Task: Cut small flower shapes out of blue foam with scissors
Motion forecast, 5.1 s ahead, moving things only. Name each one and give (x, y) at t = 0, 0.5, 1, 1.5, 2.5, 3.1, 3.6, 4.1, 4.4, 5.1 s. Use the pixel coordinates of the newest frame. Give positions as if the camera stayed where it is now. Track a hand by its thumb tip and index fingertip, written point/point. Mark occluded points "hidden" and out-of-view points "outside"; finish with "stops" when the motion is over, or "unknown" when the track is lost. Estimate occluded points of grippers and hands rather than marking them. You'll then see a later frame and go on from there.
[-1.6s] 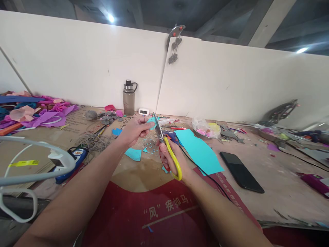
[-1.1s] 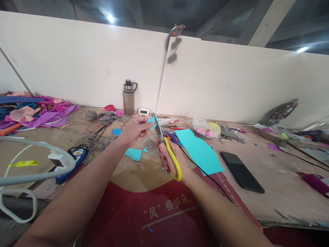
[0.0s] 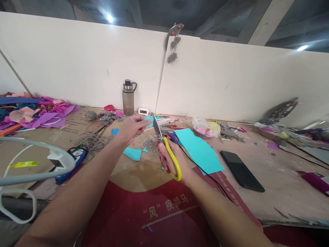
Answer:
left hand: (156, 122)/(144, 126) (158, 123)/(149, 128) stops

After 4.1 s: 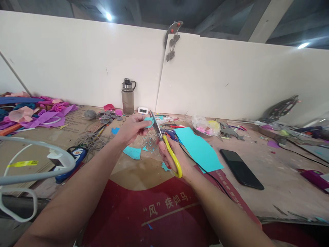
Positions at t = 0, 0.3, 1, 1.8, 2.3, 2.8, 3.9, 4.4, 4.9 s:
yellow and red handled scissors: (163, 139) (163, 139) (163, 140) (163, 140) (166, 138) hidden (171, 131) (172, 130) (176, 131)
small round turquoise foam piece: (149, 122) (149, 122) (149, 122) (149, 122) (147, 119) (147, 120) hidden hidden (157, 129)
curled turquoise foam trimming: hidden hidden hidden hidden (148, 149) (148, 149) (156, 146) (154, 143) hidden
left hand: (157, 123)/(151, 127) (156, 124)/(152, 127) (156, 125)/(151, 127) (156, 124)/(151, 126) (154, 120)/(147, 125) (151, 121)/(146, 124) (157, 139)/(155, 139) (155, 137)/(152, 137) (161, 129)/(155, 132)

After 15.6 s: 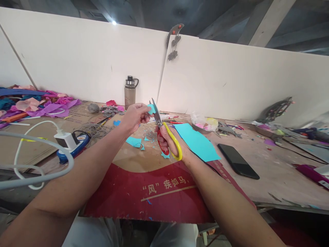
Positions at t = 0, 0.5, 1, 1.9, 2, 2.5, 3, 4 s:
left hand: (154, 109)/(147, 112) (155, 111)/(150, 114) (158, 113)/(152, 115) (159, 113)/(153, 115) (157, 112)/(150, 114) stops
right hand: (157, 123)/(159, 133) (157, 123)/(158, 132) (161, 121)/(159, 131) stops

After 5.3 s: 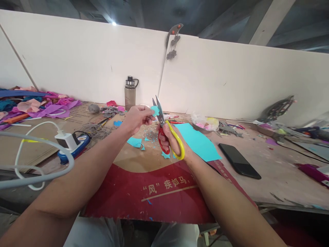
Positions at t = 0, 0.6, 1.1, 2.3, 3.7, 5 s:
left hand: (158, 112)/(152, 115) (157, 113)/(151, 114) (154, 111)/(147, 112) (152, 115)/(149, 115) (155, 113)/(149, 114) (157, 116)/(150, 115)

